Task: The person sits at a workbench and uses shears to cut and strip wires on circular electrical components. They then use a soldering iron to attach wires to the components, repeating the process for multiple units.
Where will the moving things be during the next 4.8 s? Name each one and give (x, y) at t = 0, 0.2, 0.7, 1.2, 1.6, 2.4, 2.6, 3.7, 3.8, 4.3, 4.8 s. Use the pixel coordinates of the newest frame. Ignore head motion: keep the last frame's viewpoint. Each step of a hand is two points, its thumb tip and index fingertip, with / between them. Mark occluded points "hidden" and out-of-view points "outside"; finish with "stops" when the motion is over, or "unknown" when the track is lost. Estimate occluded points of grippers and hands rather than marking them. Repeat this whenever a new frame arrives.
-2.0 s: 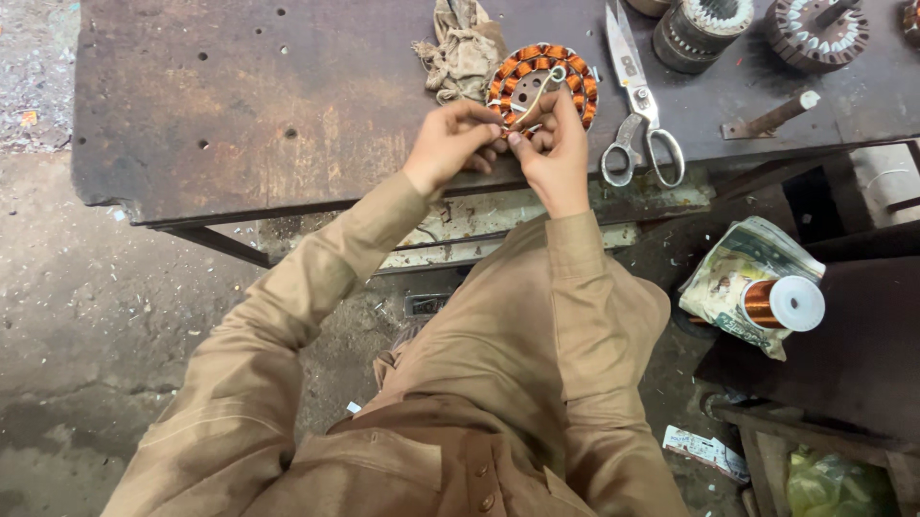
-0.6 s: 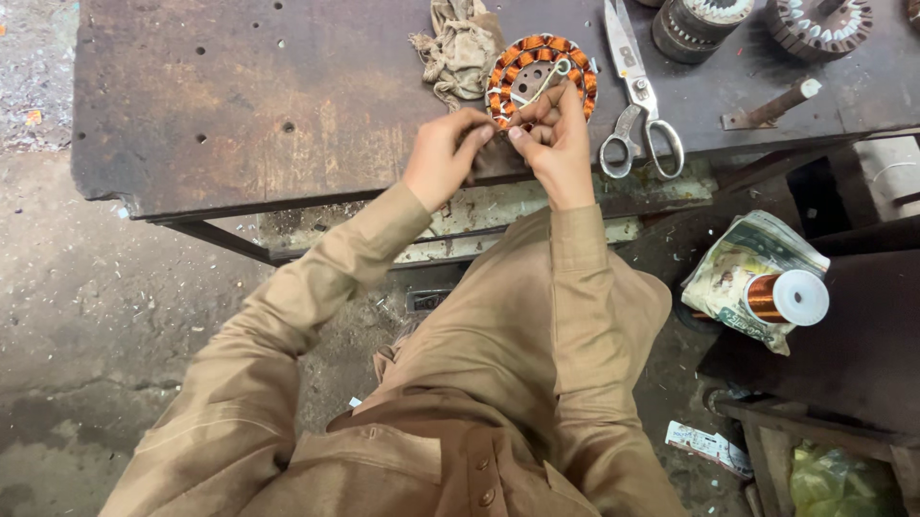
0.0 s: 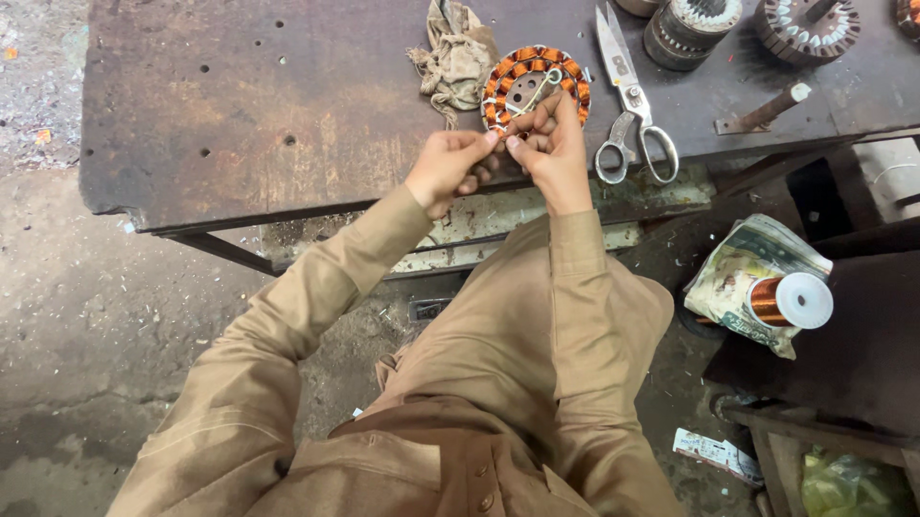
copper-wound fan stator with shaft: (535, 93) (537, 95) (534, 90) (542, 91) (544, 78) (547, 107) (547, 105) (542, 111) (545, 107) (543, 102) (546, 98)
thin cream hooked wire: (532, 98) (534, 99) (532, 94) (543, 99) (549, 77) (584, 38) (594, 23) (612, 38) (616, 35) (588, 39) (591, 30)
left hand: (493, 140)/(497, 146) (482, 154)/(488, 131) (494, 148)/(494, 139) (502, 128)/(501, 138) (525, 109)/(511, 104) (526, 118)/(538, 104) (533, 109)/(525, 84) (525, 112)/(521, 96) (519, 110)/(520, 94) (553, 126)/(521, 98) (544, 123)/(525, 99)
right hand: (510, 142)/(541, 124) (511, 142)/(542, 123) (510, 140)/(544, 124) (517, 138)/(548, 129) (538, 131)/(555, 116) (577, 14)/(564, 12) (579, 14)/(565, 17) outside outside outside outside

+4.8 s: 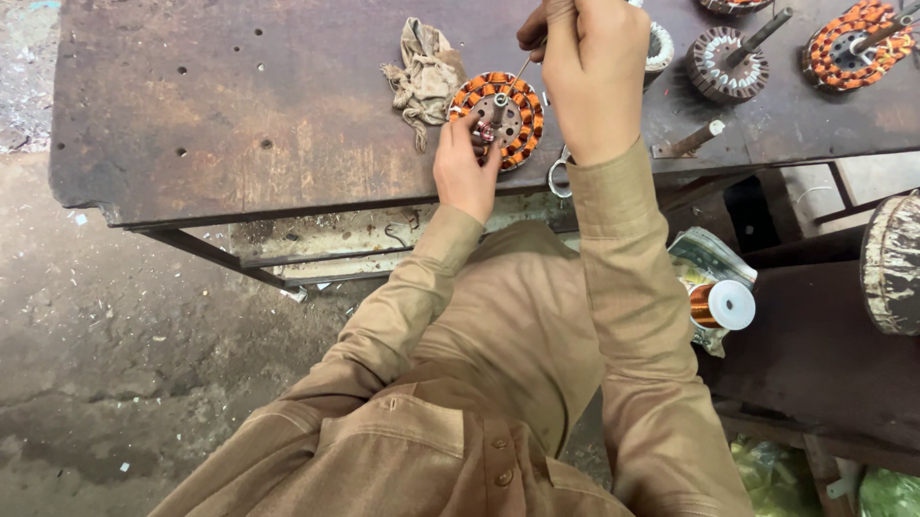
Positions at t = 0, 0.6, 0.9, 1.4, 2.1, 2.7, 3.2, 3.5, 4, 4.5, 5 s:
thin cream hooked wire: (523, 68) (513, 65) (507, 66) (505, 71) (424, 95) (425, 45) (425, 47) (450, 42) (503, 43) (513, 56) (523, 70)
left hand: (495, 144)/(477, 120) (499, 143)/(475, 130) (492, 144)/(482, 128) (498, 141)/(483, 128) (498, 141)/(477, 119) (497, 141)/(486, 122) (493, 140)/(485, 113) (498, 138)/(488, 117) (486, 140)/(487, 116) (478, 132)/(479, 120) (489, 114)/(486, 86)
right hand: outside/(533, 10) outside/(531, 16) outside/(527, 17) outside/(529, 11) (470, 103)/(479, 92) (487, 74)/(497, 77) (487, 72)/(495, 79) (499, 64)/(507, 73) (512, 53)/(507, 68) unknown

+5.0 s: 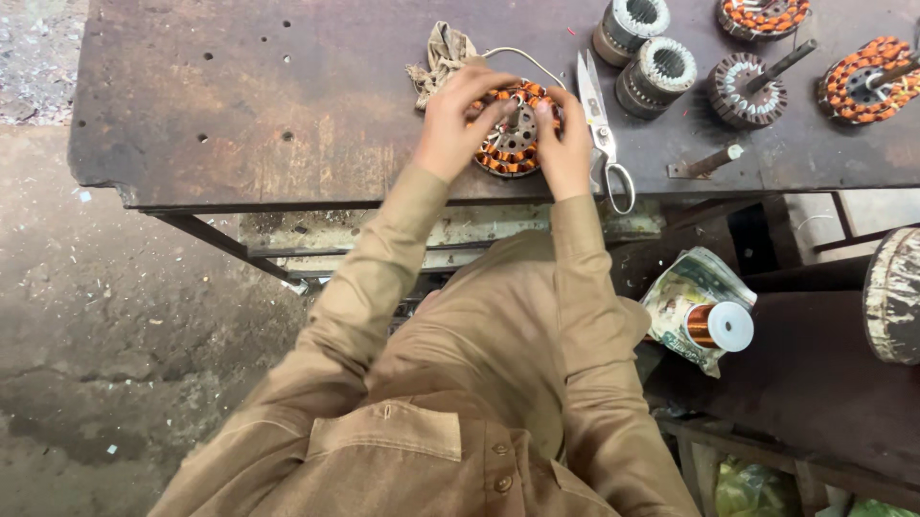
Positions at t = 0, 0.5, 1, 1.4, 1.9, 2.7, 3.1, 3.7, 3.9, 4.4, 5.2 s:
copper-wound fan stator with shaft: (512, 131) (494, 145) (483, 148) (481, 151) (485, 154) (485, 154) (486, 156) (475, 136) (476, 133) (480, 138) (484, 157)
left hand: (508, 107)/(508, 79) (528, 71)/(526, 62) (523, 81)/(526, 67) (523, 89)/(524, 74) (520, 90)/(517, 72) (527, 85)/(523, 66) (516, 93)/(504, 77) (472, 149)/(460, 145) (475, 146)/(460, 139) (483, 108)/(475, 96) (520, 87)/(510, 69)
right hand: (545, 105)/(551, 91) (503, 128)/(495, 116) (493, 131)/(485, 115) (487, 129)/(484, 121) (497, 132)/(488, 120) (492, 138)/(487, 108) (482, 134)/(477, 112) (496, 119)/(486, 106) (495, 117)/(488, 106) (492, 123)/(483, 104) (477, 125)/(487, 114)

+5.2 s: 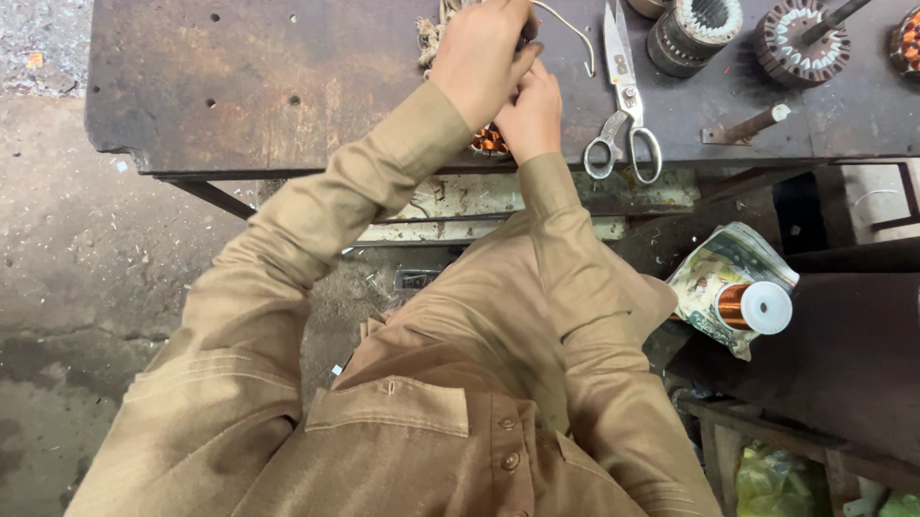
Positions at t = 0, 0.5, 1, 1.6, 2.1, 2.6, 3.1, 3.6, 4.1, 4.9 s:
copper-wound fan stator with shaft: (496, 126) (481, 120) (482, 119) (478, 102) (478, 106) (480, 102) (481, 94) (476, 91) (471, 97) (505, 117)
left hand: (536, 47)/(525, 25) (500, 42)/(489, 31) (512, 46)/(503, 31) (477, 131)/(465, 124) (476, 120)/(464, 115) (477, 125)/(464, 118) (478, 118)/(465, 105) (473, 113)/(467, 100) (471, 119)/(458, 114) (522, 62)/(519, 37)
right hand: (490, 89)/(502, 77) (512, 90)/(504, 67) (510, 95)/(496, 66) (510, 90)/(499, 56) (508, 92)/(497, 56) (510, 86)/(501, 52) (510, 87)/(501, 49) (500, 91)/(501, 46) (502, 89)/(495, 47) (504, 92)/(504, 71)

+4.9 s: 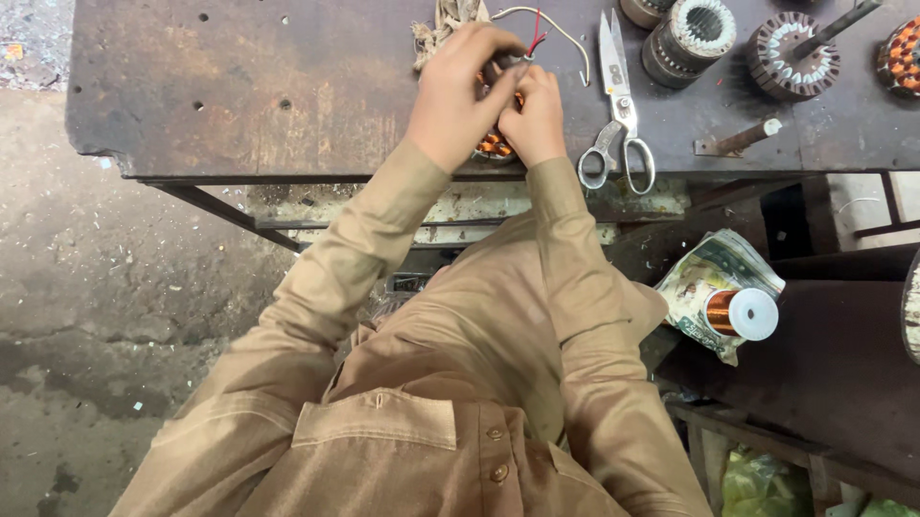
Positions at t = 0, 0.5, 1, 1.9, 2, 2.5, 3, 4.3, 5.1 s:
copper-wound fan stator with shaft: (500, 124) (495, 124) (499, 131) (485, 123) (469, 106) (434, 92) (464, 101) (472, 131) (319, 62)
large metal shears: (622, 109) (622, 109) (622, 109) (622, 109) (622, 109) (592, 104) (609, 126) (575, 146) (550, 73)
left hand: (517, 72)/(514, 47) (535, 27)/(534, 13) (544, 63)/(551, 42) (532, 57)/(524, 40) (530, 56)/(517, 36) (504, 38)/(508, 21) (522, 35)/(524, 21) (497, 99)/(484, 84) (316, 29)/(305, 23)
right hand: (501, 99)/(502, 79) (508, 98)/(505, 90) (515, 105)/(512, 93) (501, 116)/(513, 97) (512, 119)/(531, 96) (578, 163)/(601, 150) (576, 178)/(616, 167) (562, 198)/(594, 192) (560, 138)/(582, 108)

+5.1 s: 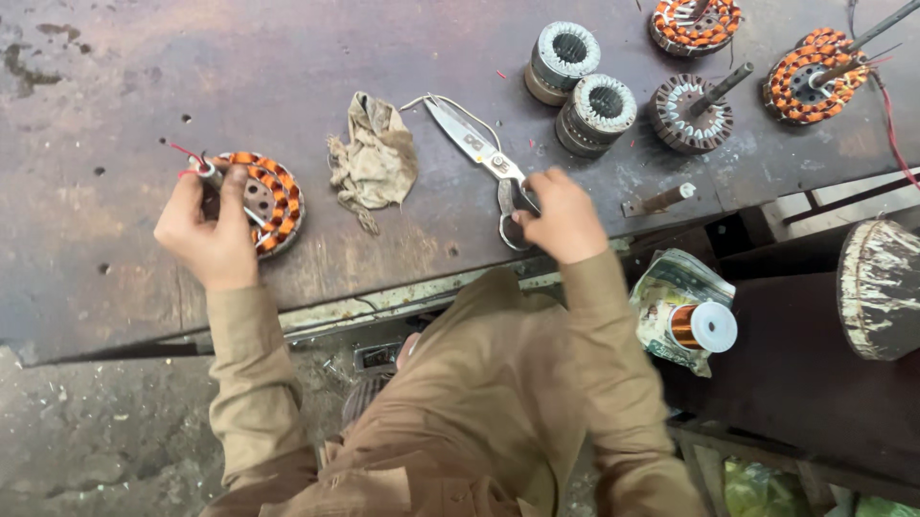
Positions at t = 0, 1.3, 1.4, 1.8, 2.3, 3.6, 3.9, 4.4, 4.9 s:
copper-wound fan stator with shaft: (252, 205) (279, 186) (277, 187) (255, 237) (237, 260) stops
copper-wound fan stator with shaft: (694, 23) outside outside (457, 202) (455, 268) (454, 279) (453, 280) (447, 255) (454, 243)
large metal shears: (502, 167) (464, 139) (464, 139) (464, 139) (464, 139) (464, 139) (464, 139) (511, 162) (522, 174)
left hand: (239, 172)/(225, 168) (269, 188)/(257, 192) (266, 186)/(255, 191) (247, 225)/(201, 220) (438, 255)/(415, 225) (451, 242)/(441, 227) (434, 209)/(436, 193) (432, 146)/(443, 130) (481, 132)/(487, 120)
right hand: (520, 212)/(535, 179) outside outside (468, 167)/(466, 170) (456, 218)/(450, 196) (445, 230)/(467, 226) (455, 197)/(483, 195) (528, 225)/(543, 201) (532, 236)/(550, 213)

